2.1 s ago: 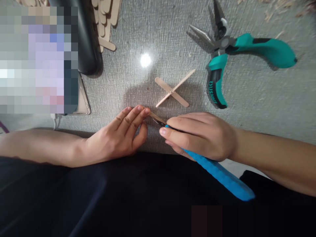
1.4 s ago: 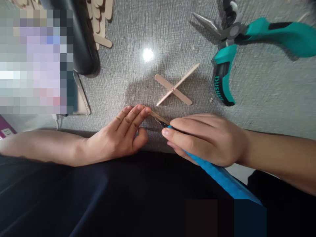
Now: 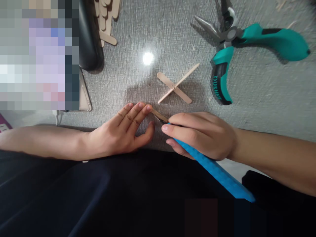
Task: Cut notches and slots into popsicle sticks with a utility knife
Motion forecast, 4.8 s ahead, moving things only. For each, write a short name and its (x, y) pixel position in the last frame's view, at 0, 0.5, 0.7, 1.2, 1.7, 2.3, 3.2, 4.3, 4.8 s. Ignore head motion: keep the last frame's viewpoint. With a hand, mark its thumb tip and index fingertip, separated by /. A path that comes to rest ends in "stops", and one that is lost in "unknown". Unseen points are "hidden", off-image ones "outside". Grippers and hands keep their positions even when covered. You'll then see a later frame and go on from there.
blue utility knife: (203, 159) (200, 160) (199, 160) (200, 160) (199, 160) (197, 161) (202, 163) (206, 166) (202, 162)
right hand: (169, 136)/(161, 131) (167, 135)/(160, 129) (167, 135)/(160, 131) (167, 135)/(159, 130) (166, 135)/(159, 130) (166, 132)/(160, 132) (171, 134)/(162, 132) (173, 135)/(165, 136) (169, 136)/(164, 133)

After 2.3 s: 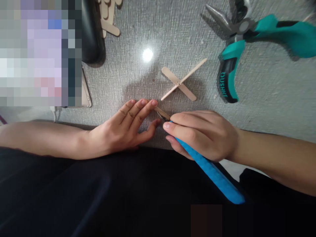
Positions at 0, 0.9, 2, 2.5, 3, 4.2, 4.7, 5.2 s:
blue utility knife: (201, 160) (205, 161) (210, 164) (205, 160) (199, 163) (215, 163) (220, 163) (223, 164)
wooden popsicle stick: (161, 113) (162, 112) (162, 113) (161, 109) (159, 105) (159, 121) (159, 123) (158, 124)
left hand: (145, 130)/(158, 119) (141, 130)/(159, 121) (141, 132)/(158, 122) (141, 137)/(159, 119) (140, 142)/(165, 122) (131, 142)/(161, 135) (132, 139)/(161, 136) (138, 138)/(163, 135)
right hand: (169, 130)/(163, 130) (173, 132)/(164, 130) (175, 132)/(168, 134) (172, 134)/(167, 131) (167, 137)/(163, 134) (173, 144)/(162, 140) (176, 144)/(168, 143) (177, 144)/(171, 145)

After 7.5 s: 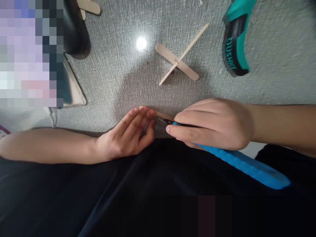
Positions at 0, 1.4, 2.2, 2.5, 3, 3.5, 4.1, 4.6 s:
blue utility knife: (220, 153) (223, 157) (224, 153) (217, 149) (233, 150) (210, 147) (245, 142) (236, 145)
wooden popsicle stick: (161, 115) (162, 115) (162, 111) (157, 110) (157, 107) (155, 120) (161, 111) (160, 108)
left hand: (148, 129)/(151, 122) (143, 126)/(151, 123) (143, 133)/(148, 131) (151, 142)/(142, 131) (148, 130)/(146, 117) (147, 137)/(144, 127) (143, 136)/(160, 122) (143, 136)/(162, 118)
right hand: (180, 133)/(168, 132) (182, 133)/(169, 132) (180, 129)/(166, 128) (175, 127)/(167, 127) (180, 131)/(167, 125) (170, 126)/(161, 120) (191, 125)/(180, 121) (183, 126)/(170, 125)

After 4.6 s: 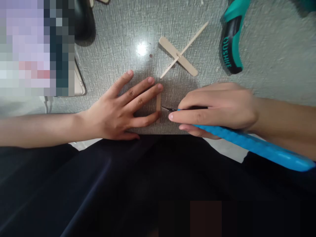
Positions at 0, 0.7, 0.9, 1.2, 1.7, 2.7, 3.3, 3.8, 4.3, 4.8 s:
blue utility knife: (232, 137) (228, 136) (228, 135) (228, 135) (234, 130) (238, 130) (266, 127) (263, 119) hidden hidden
wooden popsicle stick: (159, 104) (159, 104) (159, 104) (159, 104) (159, 105) (158, 106) (128, 86) (129, 83) outside hidden
left hand: (140, 133)/(161, 114) (140, 130)/(162, 112) (140, 130)/(162, 111) (140, 128)/(159, 111) (139, 131)/(164, 112) (137, 135)/(164, 112) (146, 112)/(128, 101) (119, 79)/(123, 79) (187, 14)/(194, 12) unknown
right hand: (181, 121)/(168, 120) (175, 118)/(167, 123) (176, 118)/(168, 124) (177, 117)/(166, 122) (180, 116)/(170, 117) (184, 118)/(172, 117) (201, 119)/(187, 97) (206, 124)/(187, 88) unknown

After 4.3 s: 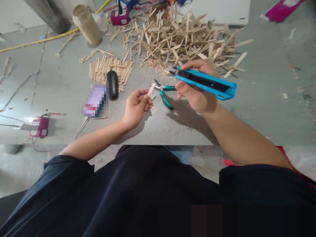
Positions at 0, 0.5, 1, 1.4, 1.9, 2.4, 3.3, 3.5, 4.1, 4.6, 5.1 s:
blue utility knife: (203, 82) (195, 52) (176, 96) (174, 101) (174, 101) (175, 104) (172, 100) stops
wooden popsicle stick: (150, 92) (154, 88) (154, 94) (153, 94) (153, 94) (156, 97) (154, 95) stops
left hand: (147, 95)/(147, 94) (157, 90)/(152, 92) (156, 93)/(153, 100) (155, 92)/(153, 100) (157, 92)/(154, 105) (160, 95)/(157, 110) (157, 94)/(156, 107) stops
right hand: (172, 87)/(176, 72) (184, 72)/(184, 65) (170, 101)/(173, 99) (167, 105)/(173, 104) (168, 105)/(173, 105) (169, 108)/(178, 108) (165, 105)/(172, 101) (164, 106)/(173, 99) (167, 104)/(173, 101) stops

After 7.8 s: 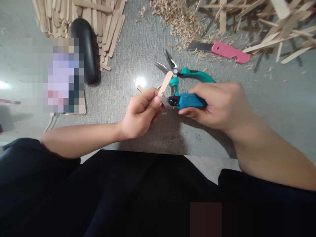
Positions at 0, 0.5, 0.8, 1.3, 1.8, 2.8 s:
blue utility knife: (188, 101) (194, 95) (191, 97) (196, 92) (192, 96) (193, 100)
left hand: (167, 100)/(164, 111) (171, 98)/(168, 105) (173, 99)/(163, 105) (168, 91)/(165, 99) (170, 93)/(164, 105) (169, 98)/(162, 110)
right hand: (178, 117)/(192, 104) (177, 109)/(192, 98) (178, 109)/(192, 101) (179, 102)/(193, 96) (177, 110)/(192, 101) (179, 112)/(193, 105)

